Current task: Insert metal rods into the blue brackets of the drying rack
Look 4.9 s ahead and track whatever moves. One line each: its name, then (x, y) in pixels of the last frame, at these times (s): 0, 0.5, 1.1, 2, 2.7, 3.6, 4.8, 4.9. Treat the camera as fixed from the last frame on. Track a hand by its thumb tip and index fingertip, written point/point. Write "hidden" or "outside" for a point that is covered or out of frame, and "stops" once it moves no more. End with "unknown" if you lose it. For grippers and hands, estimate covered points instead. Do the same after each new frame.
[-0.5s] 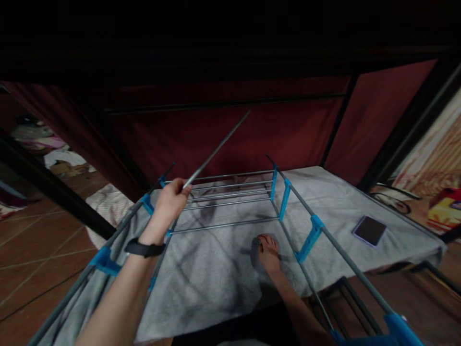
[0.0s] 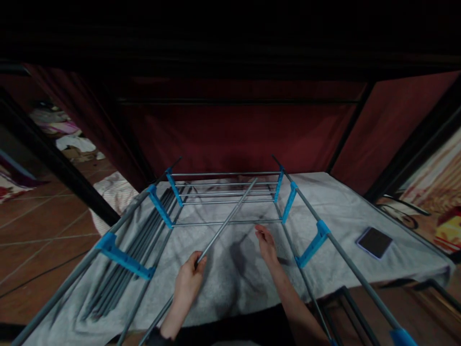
gray metal rod: (204, 254) (211, 265) (232, 233) (228, 232) (208, 228) (218, 227) (202, 194) (204, 196)
left hand: (205, 257)/(207, 258) (209, 270)/(212, 265) (190, 247)/(197, 245) (177, 231)/(175, 230) (207, 228)/(203, 229) (200, 231)/(198, 230) (208, 192)/(209, 189) (210, 194)/(210, 191)
right hand: (258, 231)/(257, 228) (260, 215)/(260, 215) (272, 221)/(277, 225) (282, 231)/(283, 228) (258, 222)/(260, 223) (270, 217)/(273, 224) (247, 224)/(247, 224) (249, 220)/(249, 220)

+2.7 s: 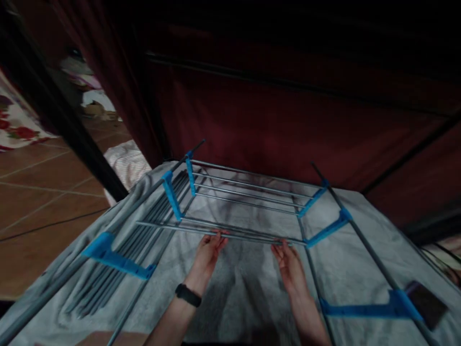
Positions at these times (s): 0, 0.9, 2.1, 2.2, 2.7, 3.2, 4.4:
gray metal rod: (223, 235) (236, 237) (232, 200) (233, 204) (243, 226) (235, 234) (245, 246)
left hand: (221, 234)/(217, 235) (212, 235)/(212, 235) (241, 201)/(241, 196) (242, 204)/(242, 198) (244, 229)/(248, 226) (229, 237)/(235, 234) (186, 234)/(182, 232)
right hand: (285, 244)/(286, 244) (304, 245)/(304, 252) (273, 246)/(270, 243) (277, 243)/(274, 239) (298, 227)/(295, 221) (297, 232)/(296, 234) (298, 258)/(297, 258)

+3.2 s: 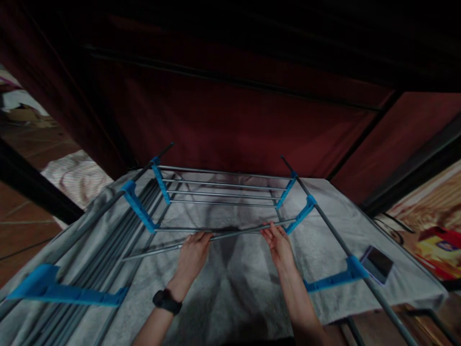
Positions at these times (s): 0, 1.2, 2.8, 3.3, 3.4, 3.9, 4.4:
gray metal rod: (215, 237) (227, 247) (222, 235) (223, 235) (223, 235) (219, 230) (217, 233)
left hand: (209, 242)/(215, 237) (161, 248)/(156, 246) unknown
right hand: (272, 224)/(273, 226) (278, 248)/(278, 248) (281, 225)/(282, 232) (280, 224)/(280, 228) (280, 224)/(280, 228) (280, 227)/(282, 230) (254, 235)/(254, 233)

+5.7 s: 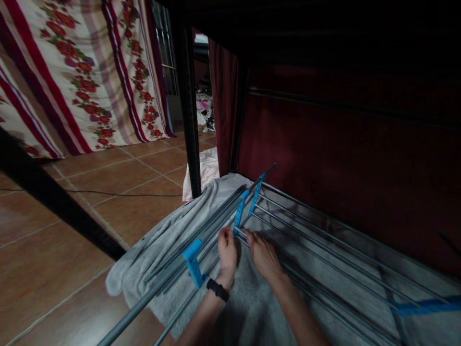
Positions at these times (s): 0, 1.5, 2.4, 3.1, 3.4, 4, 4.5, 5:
gray metal rod: (290, 273) (288, 269) (286, 273) (286, 272) (288, 273) (299, 280) stops
metal drying rack with blue brackets: (294, 263) (292, 263) (292, 264) (291, 266) (292, 266) (299, 275) stops
left hand: (236, 231)/(233, 231) (240, 230)/(241, 224) (236, 231)/(241, 223) (238, 233)/(242, 227) (239, 234)/(243, 226) (239, 234)/(241, 224) (238, 236)/(240, 227) (237, 242)/(235, 230)
right hand: (253, 243)/(243, 234) (240, 229)/(239, 228) (240, 232)/(237, 229) (243, 231)/(242, 220) (243, 233)/(242, 221) (242, 234)/(244, 223) (270, 256)/(267, 258) (277, 287)/(269, 272)

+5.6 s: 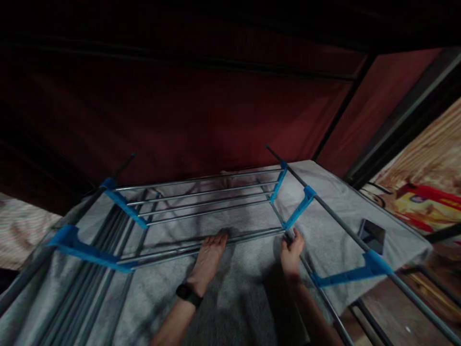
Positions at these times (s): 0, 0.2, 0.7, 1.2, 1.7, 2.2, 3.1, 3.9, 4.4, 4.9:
left hand: (214, 249)/(227, 237) (214, 247)/(227, 235) (216, 243)/(228, 232) (216, 243)/(229, 233) (216, 242)/(228, 232) (220, 240)/(230, 233) (225, 248)/(234, 239) (229, 244)/(235, 238) (222, 252)/(224, 241) (129, 287)/(118, 278)
right hand: (285, 240)/(293, 230) (285, 233)/(292, 223) (287, 224)/(289, 218) (288, 224)/(288, 218) (287, 223)/(287, 219) (286, 225)/(287, 220) (281, 233)/(284, 226) (281, 230)/(283, 229) (284, 230)/(282, 226) (286, 230)/(286, 233)

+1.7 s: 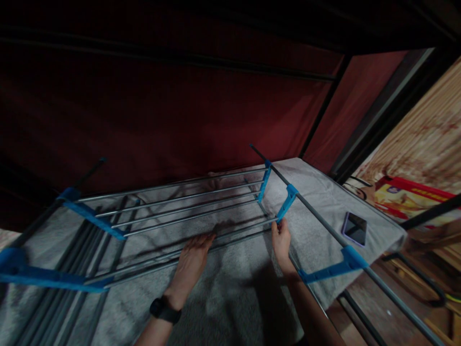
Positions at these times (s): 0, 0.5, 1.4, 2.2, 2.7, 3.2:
left hand: (203, 248)/(216, 236) (207, 245)/(217, 237) (214, 253)/(223, 243) (217, 249)/(224, 241) (210, 258)/(212, 245) (105, 307)/(92, 298)
right hand: (275, 222)/(276, 218) (274, 224)/(276, 219) (270, 232)/(273, 225) (270, 229)/(272, 228) (273, 229)/(271, 224) (275, 229)/(275, 231)

